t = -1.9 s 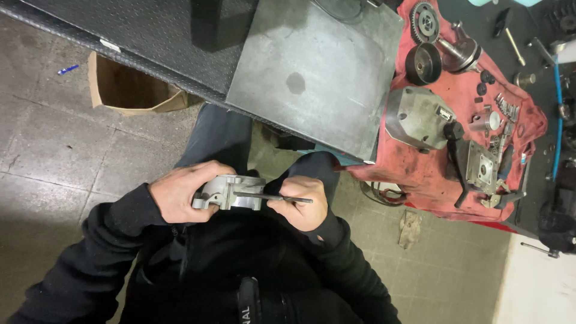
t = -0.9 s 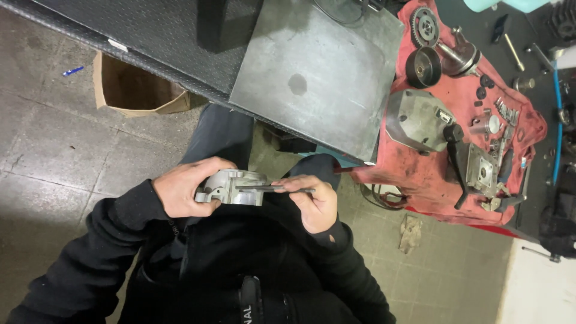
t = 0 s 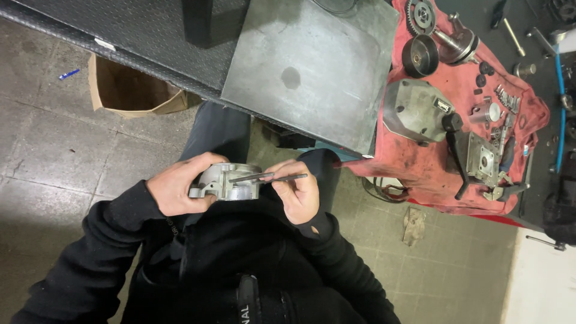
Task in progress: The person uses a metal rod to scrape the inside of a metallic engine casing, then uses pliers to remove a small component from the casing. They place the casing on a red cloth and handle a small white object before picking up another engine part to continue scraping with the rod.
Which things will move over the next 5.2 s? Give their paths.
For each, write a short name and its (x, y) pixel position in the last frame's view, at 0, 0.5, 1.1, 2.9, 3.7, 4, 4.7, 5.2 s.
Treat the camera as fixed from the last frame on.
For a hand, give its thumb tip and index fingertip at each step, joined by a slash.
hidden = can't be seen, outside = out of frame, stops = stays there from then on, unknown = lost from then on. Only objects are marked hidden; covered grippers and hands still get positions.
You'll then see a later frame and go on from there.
aluminium engine casing with two studs: (226, 182) (223, 193) (231, 191) hidden hidden (207, 161) (220, 196) (209, 205)
locking pliers with blue-black handles: (504, 178) (504, 178) (504, 178) (504, 178) outside outside (341, 260) (344, 215)
left hand: (212, 200)/(227, 165) (204, 209)/(224, 176) (215, 207)/(233, 176) unknown
right hand: (274, 182)/(278, 177) (294, 216)/(283, 210) (289, 210)/(302, 201) (535, 208)/(548, 198) (564, 223)/outside (565, 298)/(558, 284) (373, 295)/(330, 233) (331, 243)/(331, 192)

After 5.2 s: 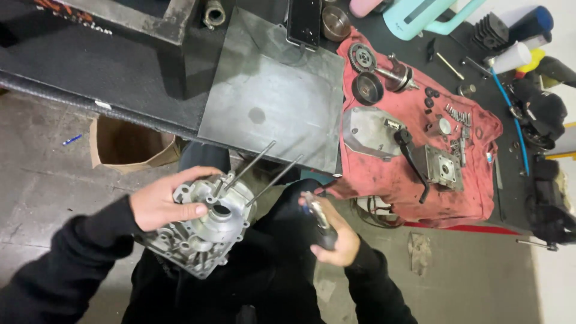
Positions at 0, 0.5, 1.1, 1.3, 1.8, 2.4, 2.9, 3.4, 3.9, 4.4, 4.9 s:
aluminium engine casing with two studs: (200, 225) (201, 265) (202, 272) (201, 273) (214, 205) (229, 229) (218, 235) (204, 241) (219, 214) (207, 233) (193, 256)
locking pliers with blue-black handles: (320, 223) (294, 232) (290, 231) (289, 232) (288, 207) (292, 206) (298, 214) (298, 222) (294, 202) (290, 210) (295, 225)
left hand: (206, 209)/(220, 174) (209, 232)/(239, 220) (210, 238)/(244, 234) (210, 239)/(243, 234) (213, 233)/(216, 182) (243, 286)/(236, 226) (199, 253)/(217, 201) (185, 235)/(222, 194) (207, 248)/(232, 207) (189, 251)/(215, 204) (181, 242)/(215, 207)
right hand: (314, 251)/(306, 203) (289, 236)/(284, 206) (279, 236)/(277, 210) (278, 235)/(276, 212) (281, 224)/(287, 192) (284, 223)/(293, 187) (295, 224)/(300, 190) (292, 220)/(295, 192) (291, 218)/(297, 179) (289, 224)/(288, 188) (290, 230)/(288, 197)

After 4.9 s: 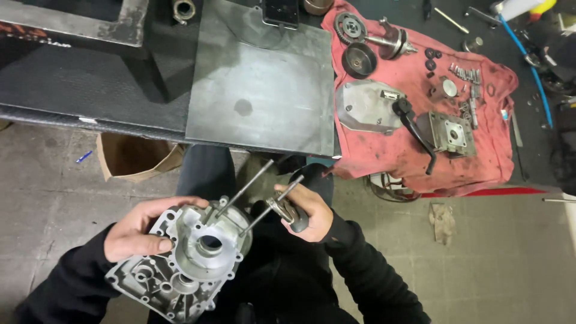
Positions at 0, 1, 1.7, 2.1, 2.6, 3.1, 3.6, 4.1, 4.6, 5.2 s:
aluminium engine casing with two studs: (184, 257) (185, 246) (182, 254) (183, 247) (180, 256) (179, 252) (183, 250) (193, 241) (201, 225) (191, 240)
locking pliers with blue-black handles: (290, 212) (285, 198) (287, 204) (286, 199) (285, 208) (282, 206) (283, 198) (282, 196) (284, 190) (285, 189)
left hand: (169, 244)/(202, 204) (179, 238)/(200, 195) (173, 238)/(200, 199) (180, 238)/(204, 197) (169, 243)/(198, 204) (170, 249)/(196, 205) (173, 259)/(200, 210) (183, 257)/(206, 210) (188, 257)/(212, 211) (185, 236)/(208, 194)
right hand: (285, 219)/(279, 185) (284, 212)/(278, 177) (284, 215)/(278, 182) (285, 213)/(276, 181) (281, 214)/(275, 184) (278, 213)/(273, 180) (279, 213)/(275, 180) (279, 213)/(277, 178) (280, 205)/(281, 172) (280, 202)/(278, 167)

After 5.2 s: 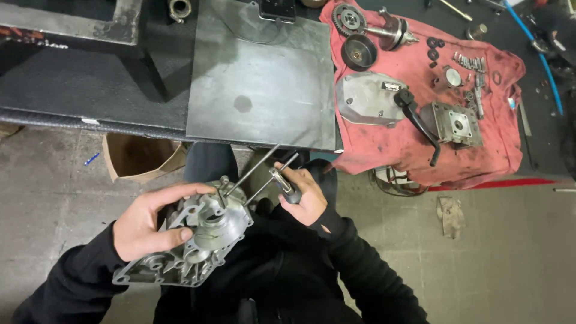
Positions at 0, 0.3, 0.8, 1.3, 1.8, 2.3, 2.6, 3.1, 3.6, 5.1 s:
aluminium engine casing with two studs: (193, 238) (186, 240) (186, 249) (211, 216) (204, 228) (199, 240) (177, 260) (174, 260) (179, 251) (197, 244)
locking pliers with blue-black handles: (286, 185) (288, 193) (293, 197) (287, 183) (286, 190) (286, 192) (287, 203) (286, 203) (287, 197) (286, 191)
left hand: (187, 234)/(209, 192) (174, 234)/(201, 193) (174, 236)/(206, 199) (203, 255)/(224, 210) (193, 254)/(209, 206) (189, 253)/(206, 207) (169, 248)/(200, 202) (166, 238)/(201, 199) (169, 238)/(201, 197) (187, 257)/(207, 210)
right hand: (282, 198)/(279, 164) (284, 205)/(280, 174) (286, 204)/(283, 178) (286, 200)/(281, 167) (285, 203)/(279, 171) (285, 203)/(278, 172) (282, 210)/(276, 180) (282, 211)/(277, 181) (282, 209)/(276, 176) (284, 205)/(279, 174)

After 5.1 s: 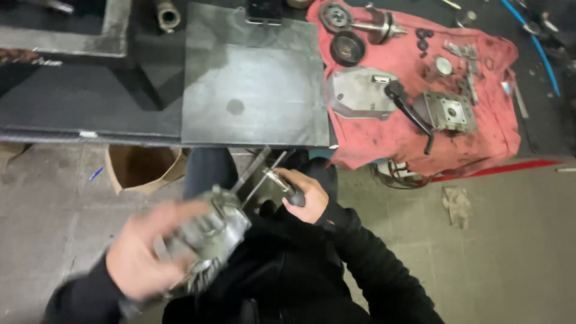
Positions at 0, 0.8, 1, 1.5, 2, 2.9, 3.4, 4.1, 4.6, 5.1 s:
aluminium engine casing with two studs: (200, 241) (184, 249) (215, 212) (213, 225) (210, 218) (194, 251) (192, 252) (189, 242) (200, 231) (194, 244)
locking pliers with blue-black handles: (286, 187) (290, 194) (287, 174) (289, 181) (288, 180) (292, 196) (292, 197) (285, 190) (281, 185) (283, 191)
left hand: (191, 254)/(208, 208) (174, 227)/(203, 192) (214, 258)/(227, 212) (207, 253)/(222, 209) (204, 244)/(222, 196) (173, 232)/(208, 200) (170, 230)/(207, 199) (176, 236)/(198, 194) (193, 242)/(209, 197) (181, 247)/(199, 205)
right hand: (285, 201)/(278, 171) (286, 203)/(279, 172) (287, 195)/(285, 163) (286, 196)/(283, 162) (284, 193)/(280, 158) (285, 207)/(281, 176) (287, 204)/(279, 175) stops

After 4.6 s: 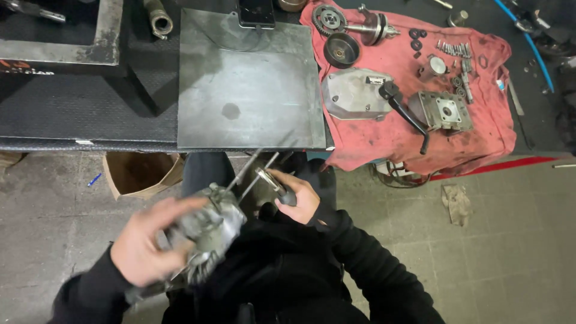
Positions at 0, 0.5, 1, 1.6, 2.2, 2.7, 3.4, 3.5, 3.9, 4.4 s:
aluminium engine casing with two studs: (198, 236) (192, 249) (185, 255) (205, 233) (214, 230) (185, 260) (195, 243) (214, 229) (187, 259) (181, 259)
locking pliers with blue-black handles: (278, 187) (281, 193) (284, 198) (280, 191) (279, 190) (283, 201) (280, 196) (277, 189) (281, 199) (281, 200)
left hand: (191, 246)/(206, 202) (180, 252)/(196, 210) (168, 242)/(195, 205) (196, 257)/(210, 215) (217, 267)/(230, 219) (170, 242)/(199, 208) (182, 252)/(203, 210) (199, 265)/(216, 221) (171, 236)/(197, 202) (163, 239)/(193, 204)
right hand: (278, 201)/(272, 171) (279, 208)/(272, 175) (280, 210)/(272, 179) (278, 211)/(272, 177) (279, 207)/(273, 174) (280, 213)/(269, 182) (280, 210)/(270, 176) (278, 206)/(270, 172) (279, 214)/(270, 180) (279, 216)/(270, 180)

